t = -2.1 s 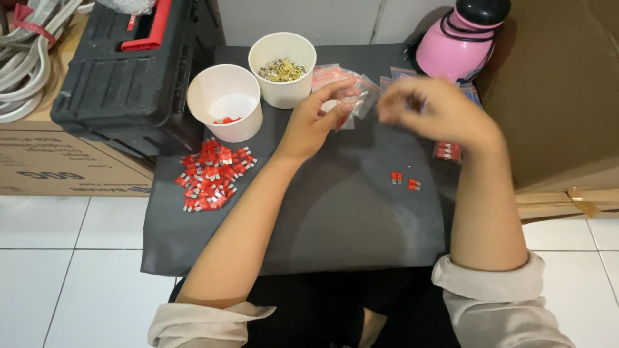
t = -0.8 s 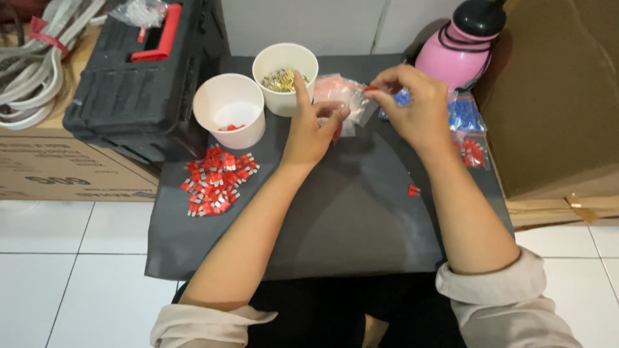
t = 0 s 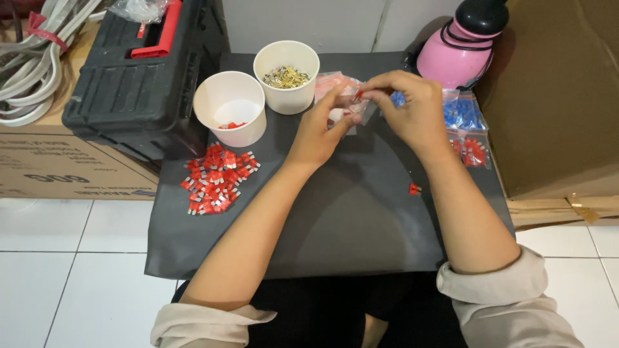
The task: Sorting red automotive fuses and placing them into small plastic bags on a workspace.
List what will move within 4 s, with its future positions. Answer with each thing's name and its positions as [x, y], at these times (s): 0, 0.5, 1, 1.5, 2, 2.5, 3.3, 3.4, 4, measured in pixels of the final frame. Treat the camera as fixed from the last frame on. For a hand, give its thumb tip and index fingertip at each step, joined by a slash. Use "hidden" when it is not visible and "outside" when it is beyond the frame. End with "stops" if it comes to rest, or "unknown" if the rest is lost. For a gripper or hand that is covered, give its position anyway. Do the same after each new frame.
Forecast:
small clear zip bag: [348, 106] [345, 101] [344, 104] [350, 109] [354, 111] [356, 122] [361, 108] [357, 103] [347, 96]
red blade fuse: [415, 189] [415, 189] [406, 182] [382, 132] [398, 80] [363, 105] hidden hidden hidden
left hand: [362, 117]/[346, 81] [357, 109]/[355, 88] [356, 106]/[351, 79] [356, 107]/[357, 84] [359, 118]/[366, 93] [361, 118]/[370, 93] [362, 121]/[362, 102] [356, 117]/[359, 102] [348, 109]/[347, 87]
right hand: [361, 91]/[363, 90] [399, 165]/[399, 150] [399, 190]/[400, 169] [375, 142]/[373, 122] [397, 79]/[410, 67] [359, 106]/[363, 104] [371, 96]/[370, 80] [370, 93]/[371, 64] [356, 116]/[364, 75]

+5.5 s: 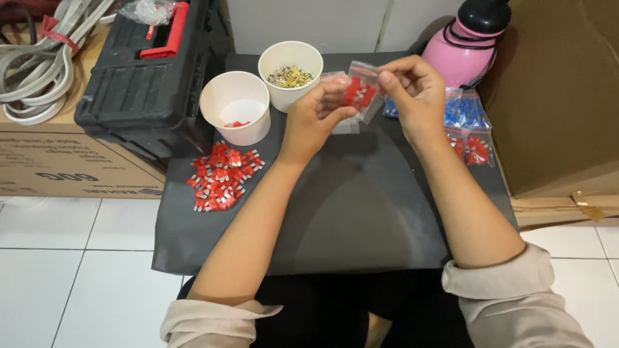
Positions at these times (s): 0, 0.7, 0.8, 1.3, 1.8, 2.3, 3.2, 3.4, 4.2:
small clear zip bag: [361, 91] [345, 103] [345, 106] [345, 107] [349, 106] [348, 107] [347, 113] stops
left hand: [357, 110]/[348, 89] [341, 87]/[344, 82] [341, 92]/[341, 86] [343, 89]/[343, 89] [350, 93]/[344, 85] [346, 94]/[341, 97] [347, 100]/[345, 98] [346, 102]/[345, 102] [352, 105]/[346, 104]
right hand: [383, 73]/[384, 72] [357, 100]/[365, 68] [353, 106]/[359, 79] [353, 105]/[359, 88] [363, 88]/[365, 82] [367, 88]/[369, 90] [362, 98]/[364, 95] [359, 105]/[365, 104] [355, 103]/[362, 106]

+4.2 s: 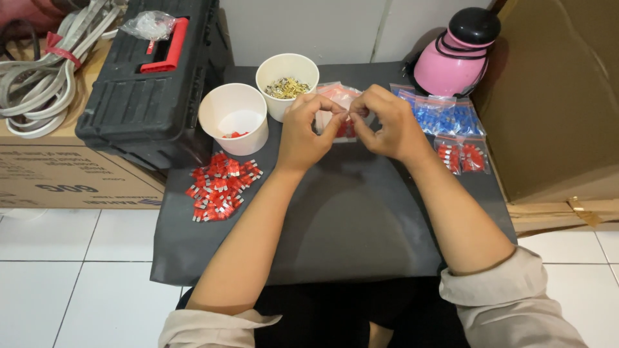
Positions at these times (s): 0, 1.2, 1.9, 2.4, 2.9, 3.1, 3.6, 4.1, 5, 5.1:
small clear zip bag: [343, 125] [344, 118] [429, 140] [432, 151] [437, 149] [427, 155] [420, 155] stops
red blade fuse: hidden hidden hidden hidden hidden hidden [238, 177] [238, 177] [352, 186] [376, 184]
red blade fuse: hidden hidden hidden hidden hidden hidden hidden hidden [339, 189] [356, 184]
left hand: [347, 115]/[340, 114] [351, 116]/[336, 92] [436, 147]/[434, 131] [432, 157]/[431, 147] [435, 163]/[430, 143] [430, 170]/[423, 141] [258, 213]/[234, 184] [264, 212]/[249, 193] [341, 217]/[335, 190] [361, 214]/[355, 186]
right hand: [349, 113]/[356, 115] [359, 103]/[363, 99] [457, 143]/[462, 130] [457, 147]/[467, 130] [443, 154]/[474, 125] [439, 157]/[474, 124] [276, 209]/[258, 173] [273, 205]/[256, 174] [346, 226]/[353, 187] [364, 223]/[375, 184]

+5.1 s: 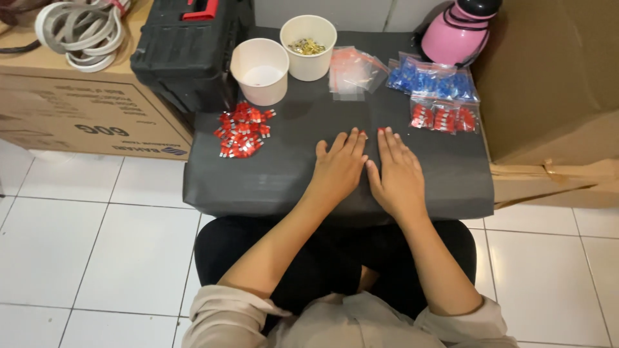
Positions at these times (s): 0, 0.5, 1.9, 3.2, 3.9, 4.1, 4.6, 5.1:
red blade fuse: [381, 130] [396, 134] stops
red blade fuse: [364, 135] [386, 133] stops
red blade fuse: hidden hidden [287, 116] [343, 144] [386, 146] [386, 144] [387, 137] [387, 139]
red blade fuse: hidden hidden hidden [351, 146] [393, 149] [394, 145] [396, 138] [394, 140]
left hand: [366, 158]/[362, 134] [378, 157]/[387, 131] [304, 144]/[287, 121] [351, 174]/[342, 147] [392, 183]/[386, 149] [395, 178]/[387, 144] [385, 159]/[392, 131] [384, 144]/[387, 128]
right hand: [368, 164]/[380, 132] [381, 165]/[396, 136] [311, 114]/[311, 76] [349, 154]/[357, 159] [398, 152]/[395, 146] [400, 148]/[397, 140] [403, 143]/[399, 125] [401, 139]/[397, 127]

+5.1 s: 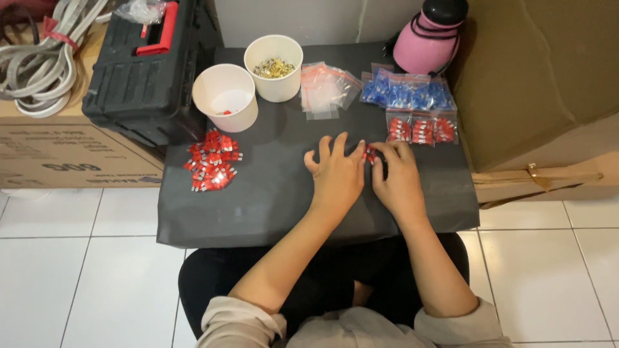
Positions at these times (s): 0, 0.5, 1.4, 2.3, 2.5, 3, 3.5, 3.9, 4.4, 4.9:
red blade fuse: hidden hidden [245, 149] [256, 150] [289, 155] [363, 173] [371, 164] stops
red blade fuse: hidden hidden [237, 160] [250, 157] [277, 155] [355, 173] [360, 163] stops
left hand: [361, 163]/[363, 146] [304, 163]/[286, 133] [237, 168]/[237, 163] [249, 165]/[247, 155] [276, 166]/[277, 156] [347, 178]/[354, 176] [354, 165]/[351, 146] [357, 165]/[350, 146] [355, 170]/[344, 145] [216, 198]/[198, 179]
right hand: [378, 158]/[372, 146] [316, 156]/[315, 134] [248, 152]/[247, 147] [259, 162]/[257, 156] [288, 169]/[287, 162] [366, 182]/[362, 179] [377, 165]/[377, 158] [380, 159]/[375, 140] [380, 157]/[379, 131] [244, 181]/[229, 159]

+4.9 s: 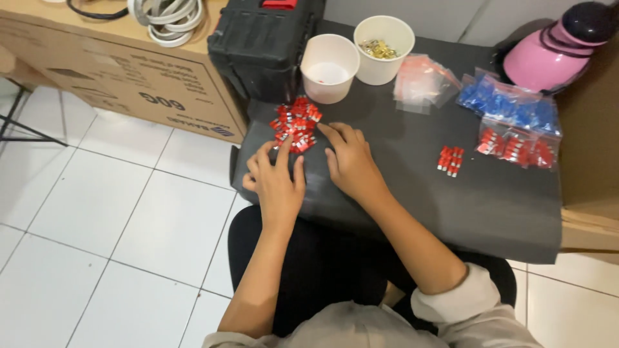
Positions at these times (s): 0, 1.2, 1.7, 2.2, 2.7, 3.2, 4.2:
red blade fuse: [289, 140] [409, 173] [447, 170] [452, 159] [449, 168] [449, 168] hidden
red blade fuse: [316, 123] [425, 178] [468, 171] [465, 161] [463, 167] [463, 167] hidden
red blade fuse: hidden hidden hidden hidden [309, 145] [336, 147] [445, 166]
red blade fuse: hidden hidden hidden hidden [317, 115] [344, 147] [461, 164]
left hand: [301, 161]/[291, 139] [399, 181]/[408, 179] [433, 174]/[447, 166] [436, 170]/[450, 152] [318, 158]/[313, 149] [339, 163]/[340, 150] [442, 178]/[448, 152]
right hand: [328, 153]/[320, 128] [421, 188]/[422, 183] [467, 172]/[469, 170] [457, 165]/[464, 155] [321, 131]/[317, 114] [347, 151]/[349, 151] [476, 172]/[476, 164]

